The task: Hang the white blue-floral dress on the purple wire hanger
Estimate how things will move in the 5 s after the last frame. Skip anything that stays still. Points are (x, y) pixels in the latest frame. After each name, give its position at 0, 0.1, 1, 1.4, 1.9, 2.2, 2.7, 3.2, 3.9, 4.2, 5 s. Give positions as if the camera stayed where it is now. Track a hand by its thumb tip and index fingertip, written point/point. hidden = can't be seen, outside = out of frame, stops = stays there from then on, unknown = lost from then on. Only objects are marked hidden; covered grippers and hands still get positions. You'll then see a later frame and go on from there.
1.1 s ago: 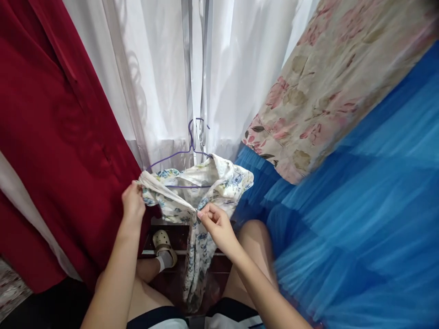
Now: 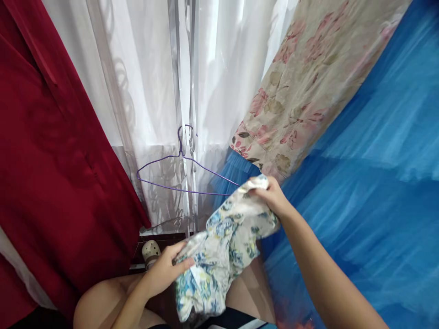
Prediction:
white blue-floral dress: (219, 247) (215, 236) (193, 210) (188, 221) (101, 294) (117, 282) (185, 224) (185, 227) (186, 232) (184, 235) (200, 217)
purple wire hanger: (182, 163) (182, 163) (181, 158) (178, 151) (93, 213) (171, 213) (197, 152) (197, 146) (198, 160) stops
left hand: (194, 260)/(198, 249) (182, 244)/(183, 244) (154, 161)/(154, 151) (153, 164)/(149, 169) (146, 171)/(147, 191) (209, 208)/(217, 193) (142, 222)/(146, 210) (153, 239)/(144, 218) (168, 272)/(162, 261) (172, 274)/(166, 263) (203, 259)/(204, 261)
right hand: (246, 191)/(247, 191) (235, 173)/(236, 174) (213, 172)/(207, 172) (235, 167)/(232, 170) (185, 262)/(178, 202) (224, 219)/(225, 231) (238, 169)/(237, 177) (242, 161)/(240, 169) (196, 247)/(194, 264) (193, 252)/(195, 265) (207, 256)/(208, 265)

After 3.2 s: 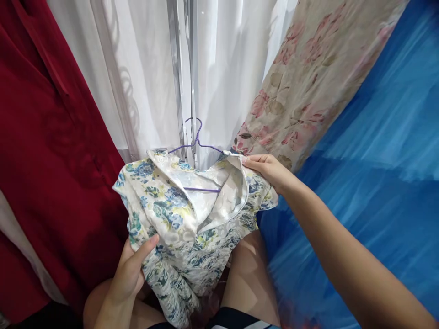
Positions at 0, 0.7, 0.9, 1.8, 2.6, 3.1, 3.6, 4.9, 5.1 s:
white blue-floral dress: (187, 227) (188, 232) (187, 235) (202, 217) (197, 222) (202, 212) (209, 211) (208, 250) (189, 272)
purple wire hanger: (197, 149) (198, 162) stops
left hand: (156, 238)/(148, 218) (171, 270)/(166, 260) (175, 272)/(169, 262) (205, 258)/(206, 261) (192, 204)/(195, 190) (186, 175)/(189, 175) (154, 194)/(156, 195) (201, 215)/(204, 218) (193, 225)/(198, 224)
right hand: (242, 163)/(240, 170) (198, 246)/(196, 263) (195, 251)/(197, 264) (209, 256)/(210, 264) (204, 191)/(207, 197) (200, 195)/(207, 199) (206, 211)/(213, 216) (209, 222)/(208, 238) (193, 248)/(191, 251)

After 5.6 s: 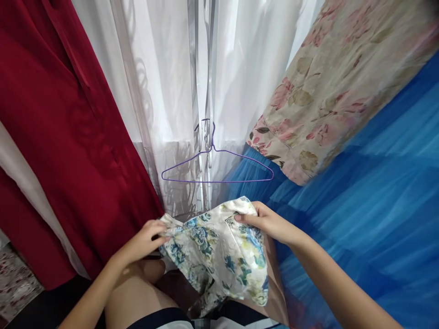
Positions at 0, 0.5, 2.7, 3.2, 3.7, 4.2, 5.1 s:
white blue-floral dress: (216, 251) (200, 211) hidden hidden (191, 225) (195, 210) (194, 213)
purple wire hanger: (214, 157) (213, 151) hidden hidden (199, 159) stops
left hand: (170, 236)/(172, 236) (165, 176)/(167, 178) unknown
right hand: (237, 218)/(236, 221) (242, 178)/(256, 155) unknown

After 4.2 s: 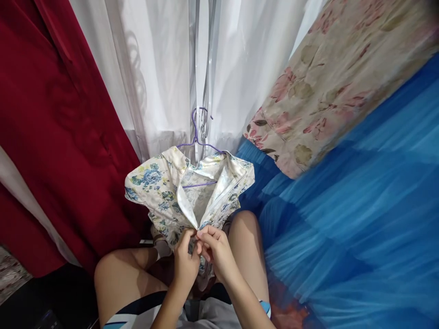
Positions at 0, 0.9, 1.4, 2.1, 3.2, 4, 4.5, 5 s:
white blue-floral dress: (189, 201) (188, 204) (194, 194) (217, 256) (198, 198) (206, 205) (125, 263) (193, 214)
purple wire hanger: (197, 147) (197, 147) (197, 147) (197, 147) (191, 144) (186, 138) (136, 173) (230, 139)
left hand: (198, 243)/(200, 240) (190, 167)/(193, 167) (137, 178)/(141, 179) (214, 240)/(215, 227) (153, 162)/(156, 154) (170, 148)/(169, 149) (161, 146)/(169, 161) (162, 169)/(178, 169)
right hand: (199, 234)/(201, 243) (191, 169)/(197, 177) (194, 202)/(200, 211) (228, 211)/(223, 218) (219, 162)/(215, 159) (260, 153)/(259, 171) (200, 226)/(200, 177) (250, 191)/(257, 161)

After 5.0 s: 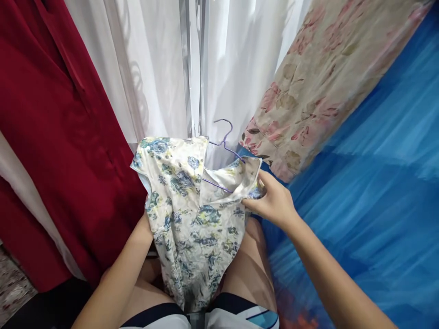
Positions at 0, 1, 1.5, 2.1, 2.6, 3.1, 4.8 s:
white blue-floral dress: (192, 219) (187, 216) (207, 206) (199, 207) (196, 223) (205, 200) (227, 283)
purple wire hanger: (223, 149) (205, 156) stops
left hand: (163, 179)/(177, 178) (187, 261)/(184, 245) (207, 246)/(209, 249) (204, 251)/(213, 247) (195, 184)/(197, 168) (156, 162)/(157, 163) unknown
right hand: (244, 196)/(248, 168) (204, 232)/(203, 247) (202, 241)/(207, 255) (204, 190)/(203, 200) (207, 175)/(206, 184) (208, 198)/(214, 208) (231, 258)/(247, 264)

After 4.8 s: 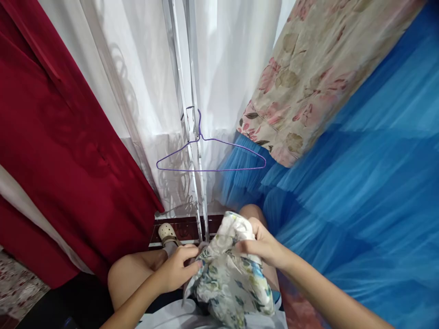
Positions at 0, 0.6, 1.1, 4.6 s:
white blue-floral dress: (230, 274) (233, 250) (200, 214) (183, 214)
right hand: (232, 249)/(249, 253) (249, 196)/(250, 204) (229, 183)/(233, 182) (211, 232)/(208, 231)

